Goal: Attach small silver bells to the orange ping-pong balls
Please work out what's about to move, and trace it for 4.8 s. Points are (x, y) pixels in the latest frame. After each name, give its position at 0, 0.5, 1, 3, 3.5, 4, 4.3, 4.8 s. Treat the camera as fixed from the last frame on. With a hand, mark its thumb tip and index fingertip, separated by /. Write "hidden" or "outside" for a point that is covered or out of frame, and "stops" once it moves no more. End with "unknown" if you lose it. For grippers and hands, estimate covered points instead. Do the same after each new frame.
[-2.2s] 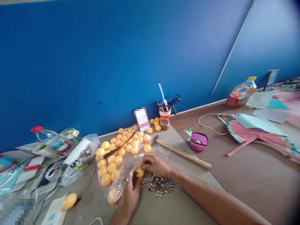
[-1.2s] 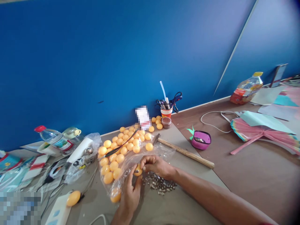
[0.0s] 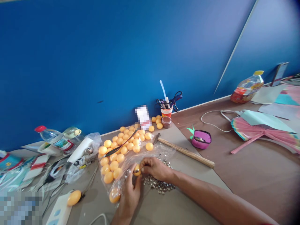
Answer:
right hand: (143, 171)/(142, 172) (144, 172)/(142, 173) (146, 172)/(143, 172) (140, 173)/(140, 172) (146, 162)/(145, 161) (141, 167)/(142, 166) (142, 169)/(141, 167) (142, 170)/(140, 171)

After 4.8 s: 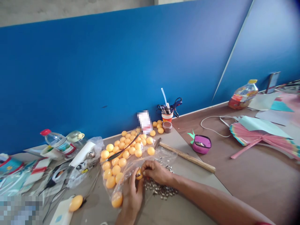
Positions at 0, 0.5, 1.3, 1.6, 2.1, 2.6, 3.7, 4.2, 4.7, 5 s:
right hand: (144, 175)/(142, 175) (145, 175)/(143, 176) (144, 177)/(144, 176) (145, 176)/(144, 173) (143, 174)/(143, 171) (142, 176)/(143, 173) (141, 181)/(138, 175) (141, 184)/(136, 170) (141, 184)/(135, 171) (141, 179)/(137, 171)

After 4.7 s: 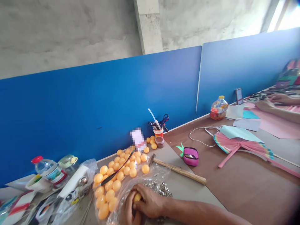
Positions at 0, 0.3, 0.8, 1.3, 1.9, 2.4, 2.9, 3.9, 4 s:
right hand: (136, 206)/(130, 192) (135, 200)/(132, 192) (135, 196)/(133, 192) (138, 182)/(134, 189) (136, 193)/(135, 189) (136, 192)/(135, 189) (136, 191)/(135, 189) (140, 178)/(138, 182) (140, 176)/(139, 180)

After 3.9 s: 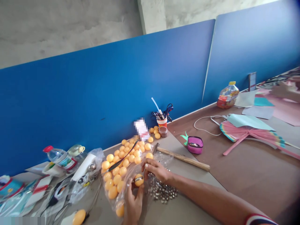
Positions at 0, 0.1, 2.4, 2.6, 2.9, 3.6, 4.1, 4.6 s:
right hand: (145, 166)/(143, 170) (145, 164)/(144, 168) (143, 178)/(143, 176) (142, 179)/(143, 178) (144, 180)/(143, 182) (145, 179)/(144, 178) (144, 181)/(144, 179) (144, 183)/(145, 181)

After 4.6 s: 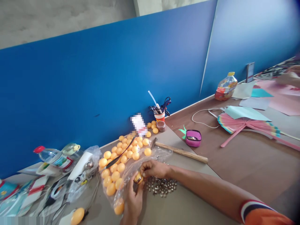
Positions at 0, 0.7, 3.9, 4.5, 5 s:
right hand: (142, 178)/(143, 176) (146, 178)/(144, 179) (142, 167)/(144, 166) (141, 175)/(141, 173) (142, 176)/(141, 175)

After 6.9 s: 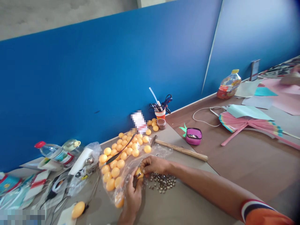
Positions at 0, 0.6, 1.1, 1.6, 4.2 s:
right hand: (142, 174)/(142, 173) (144, 175)/(142, 175) (144, 174)/(142, 174) (146, 174)/(145, 175) (143, 170)/(143, 167)

